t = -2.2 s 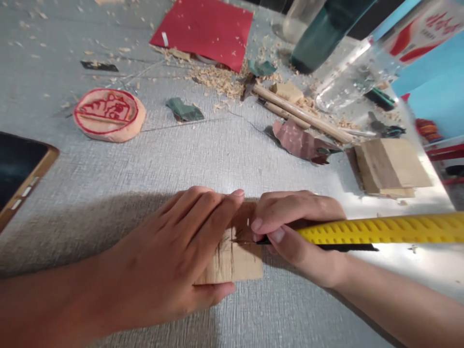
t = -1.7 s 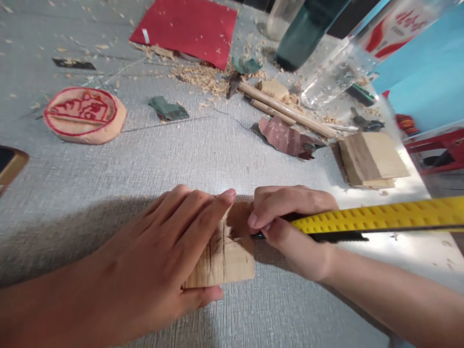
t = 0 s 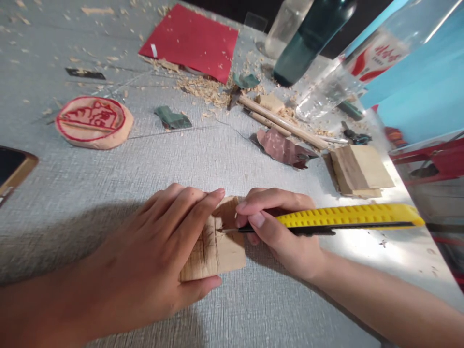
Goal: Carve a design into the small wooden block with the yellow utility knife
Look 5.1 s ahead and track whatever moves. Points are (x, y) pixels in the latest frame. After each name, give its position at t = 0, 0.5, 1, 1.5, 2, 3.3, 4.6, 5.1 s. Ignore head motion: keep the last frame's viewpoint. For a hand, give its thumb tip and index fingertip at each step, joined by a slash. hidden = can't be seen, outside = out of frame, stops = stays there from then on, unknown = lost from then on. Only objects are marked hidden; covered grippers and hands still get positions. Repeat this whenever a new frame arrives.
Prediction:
yellow utility knife: (330, 218) (326, 229) (352, 249) (349, 237) (343, 256) (367, 279) (337, 217) (332, 212)
left hand: (207, 256)/(226, 197) (208, 258)/(226, 200) (205, 262)/(227, 209) (206, 263)/(227, 208) (203, 263)/(228, 212) (205, 270)/(227, 217) (205, 268)/(229, 213) (205, 266)/(227, 212)
right hand: (243, 216)/(238, 216) (236, 231)/(230, 231) (258, 219)/(250, 236) (251, 234)/(243, 223) (247, 236)/(236, 249) (261, 240)/(249, 253) (246, 248)/(237, 220) (250, 242)/(239, 221)

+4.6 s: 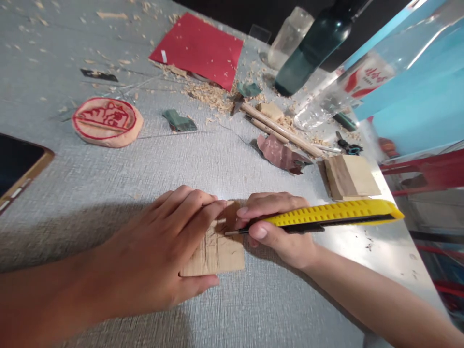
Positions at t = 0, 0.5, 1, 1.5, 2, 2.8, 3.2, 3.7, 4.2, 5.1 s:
yellow utility knife: (323, 216) (319, 212) (319, 219) (314, 229) (336, 243) (326, 235) (321, 236) (317, 232) (329, 228) (331, 217)
right hand: (245, 241)/(239, 216) (249, 236)/(241, 218) (248, 221)/(242, 212) (238, 236)/(236, 231) (253, 228)/(245, 237) (245, 239)/(243, 234) (245, 241)/(237, 236) (242, 233)/(236, 229) (254, 220)/(250, 235) (254, 219)/(251, 216)

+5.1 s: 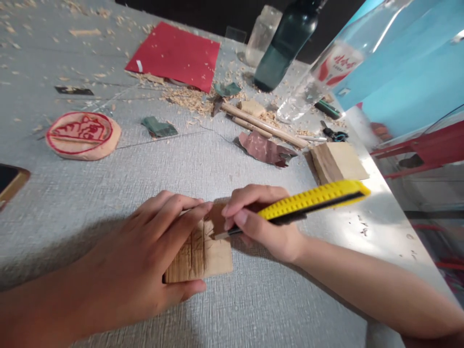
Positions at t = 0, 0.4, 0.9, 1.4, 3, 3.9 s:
yellow utility knife: (301, 205) (298, 213) (309, 221) (330, 205) (320, 197) (323, 201)
small carved wooden block: (200, 244) (200, 242) (203, 242) (200, 247) (202, 245) (207, 233)
left hand: (194, 267)/(213, 212) (193, 266)/(213, 216) (195, 265)/(214, 212) (194, 269)/(214, 214) (197, 274)/(213, 262) (204, 268)/(218, 235)
right hand: (231, 215)/(226, 213) (222, 226)/(216, 232) (228, 224)/(220, 236) (243, 207)/(241, 216) (249, 190)/(240, 192) (250, 192)/(238, 195)

